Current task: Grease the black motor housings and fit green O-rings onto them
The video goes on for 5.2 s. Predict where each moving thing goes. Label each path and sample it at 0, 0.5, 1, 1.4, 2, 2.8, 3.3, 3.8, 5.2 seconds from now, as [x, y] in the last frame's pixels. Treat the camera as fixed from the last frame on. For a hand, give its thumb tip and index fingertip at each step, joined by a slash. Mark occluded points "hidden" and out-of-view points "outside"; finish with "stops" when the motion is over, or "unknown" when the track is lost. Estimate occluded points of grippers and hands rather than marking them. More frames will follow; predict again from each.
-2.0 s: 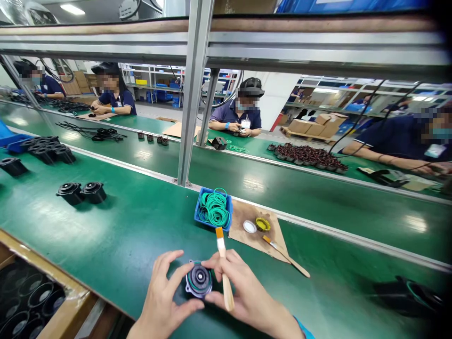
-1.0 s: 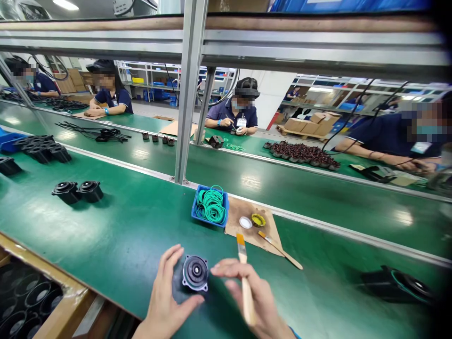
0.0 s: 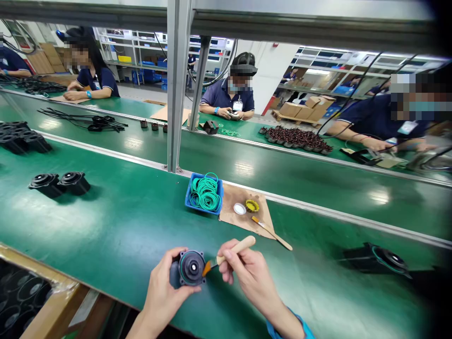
wooden-handled brush: [229, 254] [227, 254] [239, 261] [232, 276] [221, 323] [233, 262] hidden hidden [233, 252]
black motor housing: [191, 268] [193, 275] [199, 281] [201, 280] [198, 271] [206, 273] hidden hidden [367, 259]
black motor housing: [75, 183] [75, 183] [75, 183] [75, 183] [75, 183] [75, 183] [75, 183] [91, 186] [201, 272]
black motor housing: [47, 185] [47, 185] [47, 185] [47, 185] [47, 185] [47, 185] [47, 185] [65, 185] [150, 234]
green O-ring: [192, 267] [195, 275] [204, 282] [207, 283] [203, 270] [214, 273] hidden hidden [380, 259]
left hand: [192, 284]/[185, 253] [198, 288]/[191, 257] [202, 282]/[197, 265] [199, 282]/[200, 266] [200, 277]/[194, 259] [207, 284]/[206, 267] [105, 236]/[102, 210] [104, 185]/[94, 179] [207, 298]/[194, 255]
right hand: [222, 248]/[218, 264] [222, 252]/[214, 266] [229, 258]/[225, 274] [221, 276]/[219, 286] [216, 331]/[214, 331] [212, 295]/[231, 271] unknown

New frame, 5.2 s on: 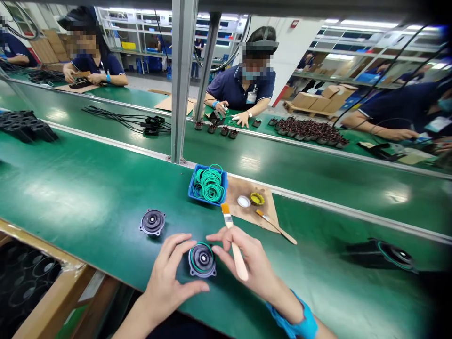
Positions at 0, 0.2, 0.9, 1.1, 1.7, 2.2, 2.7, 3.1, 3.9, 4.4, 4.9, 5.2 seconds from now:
wooden-handled brush: [234, 242] [230, 252] [238, 282] [238, 286] [266, 250] [250, 259] [261, 262] [265, 272] [263, 290] [258, 313] [301, 273] [253, 260]
black motor housing: [202, 260] [202, 261] [204, 259] [204, 258] [204, 260] [204, 262] [207, 267] [212, 275] [208, 270] [205, 266] [202, 268] [205, 269]
green O-ring: [201, 256] [202, 260] [204, 257] [204, 257] [205, 257] [205, 259] [209, 265] [216, 276] [218, 270] [211, 264] [204, 267] [207, 269]
left hand: [207, 284]/[196, 243] [206, 281]/[196, 248] [194, 266]/[195, 264] [196, 267]/[200, 268] [212, 276]/[195, 243] [213, 276]/[196, 244] [216, 285]/[202, 249] [223, 296]/[212, 257] [204, 272]/[213, 259] [211, 275]/[202, 250] [212, 289]/[196, 249] [213, 294]/[197, 246]
right hand: [214, 246]/[224, 252] [209, 273]/[224, 268] [221, 285]/[219, 290] [225, 286]/[216, 290] [270, 246]/[251, 253] [243, 252]/[235, 270] [245, 260]/[235, 264] [251, 275]/[237, 274] [239, 294]/[232, 285] [242, 312]/[232, 314] [296, 273]/[282, 261] [230, 309]/[242, 276]

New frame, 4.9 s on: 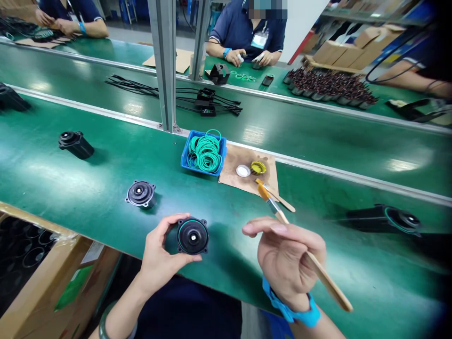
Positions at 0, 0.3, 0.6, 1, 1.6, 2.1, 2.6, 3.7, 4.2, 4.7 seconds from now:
wooden-handled brush: [300, 243] [244, 229] [223, 230] [395, 200] [220, 149] [212, 142] [198, 191] [204, 237] [213, 233] [220, 218]
black motor housing: [191, 236] [195, 238] [198, 237] [339, 199] [360, 211] stops
black motor housing: [141, 194] [141, 194] [141, 194] [139, 194] [174, 218] stops
green O-ring: [192, 236] [196, 238] [202, 236] [346, 196] [373, 208] stops
green O-ring: hidden hidden hidden hidden hidden [200, 152] [172, 214] [174, 218] stops
left hand: [201, 254]/[186, 219] [203, 258]/[188, 216] [201, 253]/[187, 210] [149, 198]/[128, 172] [178, 227]/[167, 200] [181, 232]/[169, 202] [181, 233]/[167, 201] [169, 229]/[170, 220] [172, 231]/[171, 223] [180, 225]/[167, 203]
right hand: [294, 243]/[279, 231] [216, 275]/[232, 244] [196, 254]/[215, 246] [333, 195]/[362, 202] [210, 158]/[212, 160] [206, 149]/[204, 153] [177, 199]/[192, 201] [184, 240]/[184, 247] [195, 235]/[192, 240] [215, 208]/[202, 222]

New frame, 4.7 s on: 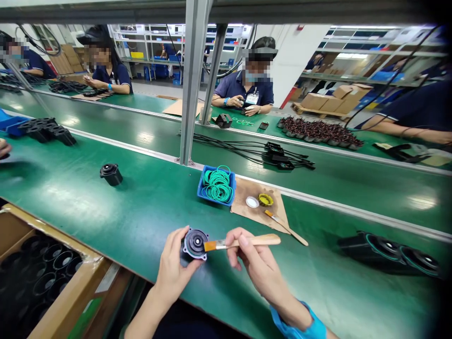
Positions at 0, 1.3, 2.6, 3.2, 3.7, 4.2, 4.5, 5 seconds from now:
wooden-handled brush: [242, 243] [227, 240] [267, 266] [247, 245] [238, 216] [233, 195] [230, 185] [243, 202]
black motor housing: [195, 245] [199, 256] [200, 247] [226, 255] hidden hidden hidden hidden
black motor housing: [111, 174] [111, 174] [111, 174] [111, 174] [111, 174] [114, 176] [163, 207] [204, 248]
black motor housing: hidden [93, 167] [93, 167] [93, 167] [93, 167] [97, 167] [143, 194] [168, 212]
green O-ring: [196, 243] [203, 255] [204, 247] [234, 252] hidden hidden hidden hidden
green O-ring: hidden hidden hidden hidden hidden hidden [216, 186] [216, 212]
left hand: [199, 253]/[188, 229] [204, 260]/[195, 242] [202, 256]/[193, 238] [223, 265]/[213, 247] [154, 223]/[157, 205] [123, 176]/[117, 170] [170, 209]/[159, 197] [208, 264]/[200, 231]
right hand: [238, 233]/[224, 247] [215, 236]/[211, 255] [252, 264]/[236, 268] [225, 264]/[244, 244] unknown

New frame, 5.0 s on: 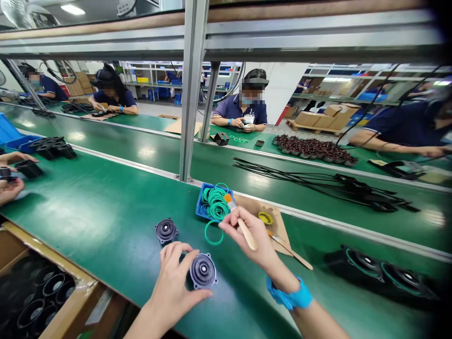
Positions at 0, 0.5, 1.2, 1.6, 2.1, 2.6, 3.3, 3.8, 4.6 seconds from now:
wooden-handled brush: [241, 222] [234, 258] [238, 300] [239, 301] [253, 272] [245, 271] [249, 274] [251, 283] outside
black motor housing: [203, 271] [205, 274] [207, 273] [207, 273] [206, 275] [206, 277] [210, 290] [218, 295] [219, 290]
green O-ring: [214, 233] [206, 275] [207, 274] [207, 272] [206, 275] [206, 277] [213, 291] [221, 297] [225, 289]
left hand: [207, 290]/[199, 252] [214, 302]/[201, 258] [203, 289]/[204, 284] [200, 287]/[204, 287] [211, 296]/[200, 259] [209, 297]/[201, 262] [217, 306]/[206, 272] [221, 303]/[213, 280] [218, 295]/[217, 277]
right hand: [221, 222]/[232, 227] [215, 271]/[225, 266] [221, 294]/[219, 303] [227, 297]/[225, 306] [250, 266]/[239, 277] [236, 266]/[237, 294] [237, 268]/[231, 280] [240, 276]/[236, 295] [240, 327]/outside

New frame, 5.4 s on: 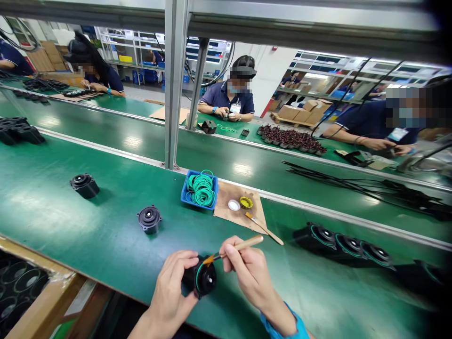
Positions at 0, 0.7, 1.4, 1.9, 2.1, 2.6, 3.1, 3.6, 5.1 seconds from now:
wooden-handled brush: [233, 250] [223, 297] [251, 271] [238, 270] [288, 233] [314, 213] [214, 186] [211, 185] [210, 271]
black motor housing: [201, 277] [190, 263] [189, 277] [216, 285] [262, 237] [292, 215] [290, 222] stops
black motor housing: [150, 219] [150, 219] [150, 219] [150, 219] [150, 219] [150, 219] [182, 261] stops
green O-ring: [205, 278] [192, 261] [190, 276] [218, 284] [267, 237] [282, 227] [294, 219] stops
green O-ring: hidden hidden hidden hidden hidden hidden hidden [201, 187] [182, 263]
left hand: [201, 280]/[198, 264] [198, 280]/[187, 251] [197, 311]/[188, 257] [207, 303]/[197, 248] [198, 282]/[192, 245] [151, 226]/[136, 202] [176, 279]/[172, 234] [180, 278]/[174, 240] [182, 279]/[176, 262]
right hand: [226, 244]/[225, 273] [213, 296]/[198, 301] [237, 293]/[230, 276] [214, 319]/[223, 274] [259, 244]/[272, 233] [279, 209]/[295, 216] [209, 190]/[208, 194] [208, 188]/[208, 192] [191, 276]/[196, 279]

